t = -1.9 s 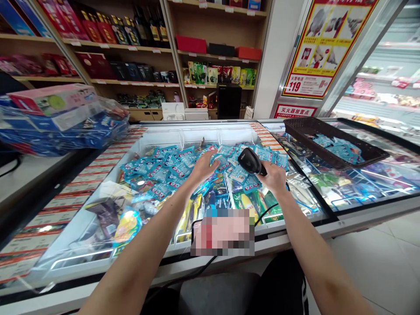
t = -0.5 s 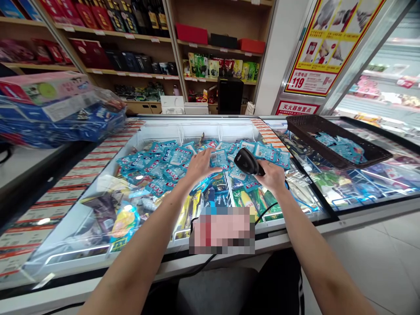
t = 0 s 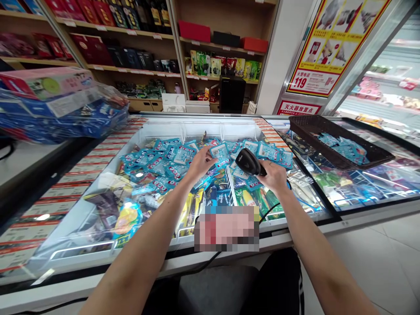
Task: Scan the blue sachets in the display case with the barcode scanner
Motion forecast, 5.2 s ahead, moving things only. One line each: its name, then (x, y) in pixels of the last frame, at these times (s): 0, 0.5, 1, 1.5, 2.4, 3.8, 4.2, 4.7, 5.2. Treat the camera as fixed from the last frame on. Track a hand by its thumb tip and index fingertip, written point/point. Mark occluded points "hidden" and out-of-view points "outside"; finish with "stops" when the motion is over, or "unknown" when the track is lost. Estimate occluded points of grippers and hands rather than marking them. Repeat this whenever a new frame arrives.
left hand: (218, 160)/(215, 148) (216, 156)/(213, 149) (217, 157)/(214, 156) (218, 157)/(215, 156) (218, 157)/(216, 156) (206, 152)/(202, 150) (210, 160)/(214, 162) (219, 163)/(215, 159) (219, 159)/(214, 155)

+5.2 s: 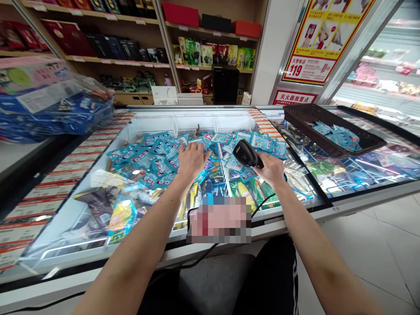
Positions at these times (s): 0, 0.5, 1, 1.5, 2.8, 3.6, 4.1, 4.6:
blue sachet: hidden hidden (224, 141) (218, 144) (212, 150) (215, 156) stops
left hand: (210, 152)/(205, 148) (215, 139)/(212, 134) (226, 145)/(220, 136) (223, 151)/(215, 137) (215, 153)/(206, 139) (215, 151)/(209, 142) (206, 199)/(210, 184) (203, 238)/(208, 200)
right hand: (255, 162)/(256, 155) (255, 161)/(255, 154) (254, 161)/(255, 154) (254, 163)/(254, 156) (253, 165)/(253, 158) (254, 165)/(253, 157) (254, 167)/(254, 158) (252, 172)/(258, 155)

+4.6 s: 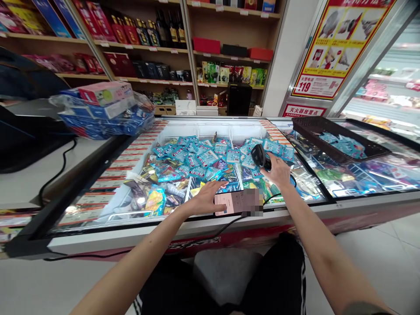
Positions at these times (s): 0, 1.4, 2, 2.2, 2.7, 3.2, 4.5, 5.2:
smartphone with pink screen: (237, 202) (241, 200) (234, 200) (233, 190) (231, 176) (229, 150) (229, 154) (229, 160)
left hand: (226, 209)/(229, 183) (232, 222)/(233, 190) (230, 187)/(230, 192) (226, 180)/(226, 186) (220, 171)/(222, 173) (220, 151)/(222, 151) (219, 156)/(221, 152) (220, 159)/(221, 156)
right hand: (264, 167)/(269, 153) (268, 172)/(275, 158) (260, 186)/(251, 184) (250, 177)/(248, 167) (241, 163)/(238, 149) (242, 147)/(240, 137) (236, 156)/(239, 139) (248, 146)/(244, 142)

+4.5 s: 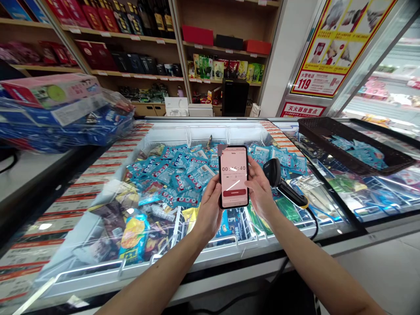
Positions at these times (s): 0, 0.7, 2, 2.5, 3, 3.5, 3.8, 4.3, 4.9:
black barcode scanner: (281, 181) (281, 181) (279, 178) (276, 149) (275, 155) (268, 159) (259, 167) (256, 172) (257, 170)
smartphone with pink screen: (234, 177) (234, 184) (247, 233) stops
blue sachet: hidden hidden (238, 172) (232, 170) (230, 168) (219, 171) (218, 156) (224, 159) (222, 157)
left hand: (222, 183)/(223, 174) (222, 186)/(222, 179) (243, 182)/(244, 174) (238, 179)/(232, 175) (238, 170)/(233, 156) (223, 163)/(214, 157) (214, 155)/(209, 153) (220, 158)/(215, 155) (217, 157)/(213, 153)
right hand: (246, 183)/(248, 157) (262, 169)/(255, 161) (287, 195)/(286, 176) (280, 162)/(284, 153) (279, 166)/(282, 158) (272, 170)/(274, 162) (266, 177)/(266, 164) (264, 180)/(263, 171) (266, 179)/(264, 169)

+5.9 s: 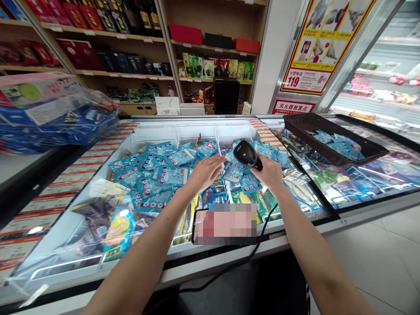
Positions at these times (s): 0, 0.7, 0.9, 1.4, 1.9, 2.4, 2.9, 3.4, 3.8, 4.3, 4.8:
black barcode scanner: (248, 155) (246, 157) (247, 156) (243, 162) (241, 165) (240, 166) (240, 166) (242, 163) (246, 158) stops
blue sachet: (232, 173) (222, 173) (212, 164) (214, 158) (214, 159) (214, 158) (214, 158) (212, 158) (190, 153) hidden hidden
left hand: (222, 169)/(228, 161) (225, 174)/(221, 158) (215, 163)/(209, 152) (209, 159)/(204, 156) (208, 158)/(204, 156) (206, 158)/(202, 156) (205, 158)/(202, 156) (204, 158)/(201, 152) (188, 154)/(181, 143) (211, 167)/(210, 165) (227, 173)/(231, 164)
right hand: (253, 166)/(255, 157) (252, 168)/(254, 159) (253, 167)/(254, 157) (249, 170)/(248, 160) (248, 174)/(245, 163) (247, 174)/(244, 165) (247, 174)/(245, 165) (248, 172)/(247, 162) (252, 168)/(253, 159) stops

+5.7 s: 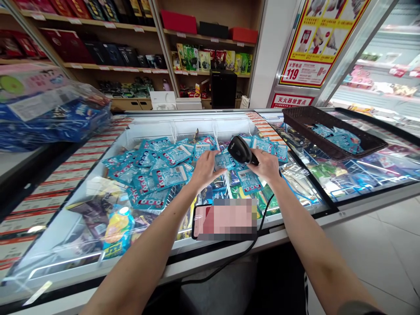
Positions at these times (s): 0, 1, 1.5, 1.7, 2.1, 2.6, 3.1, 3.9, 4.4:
black barcode scanner: (243, 151) (238, 161) (237, 162) (237, 162) (240, 158) (241, 156) (243, 154) stops
blue sachet: (224, 162) (206, 148) (206, 148) (207, 148) (193, 144) (195, 145) stops
blue sachet: hidden hidden hidden hidden (248, 183) (248, 183) (248, 183) (240, 178) (222, 168)
left hand: (227, 170)/(221, 153) (206, 151)/(200, 149) (206, 152)/(198, 147) (206, 152)/(198, 148) (196, 148)/(189, 146) (206, 158)/(209, 146) (207, 160)/(204, 155) (236, 181)/(237, 175) (228, 171)/(215, 158)
right hand: (248, 161)/(248, 151) (246, 168)/(243, 158) (245, 170)/(242, 160) (245, 170)/(242, 160) (247, 166)/(246, 155) (248, 165)/(247, 154) (249, 163)/(249, 153) stops

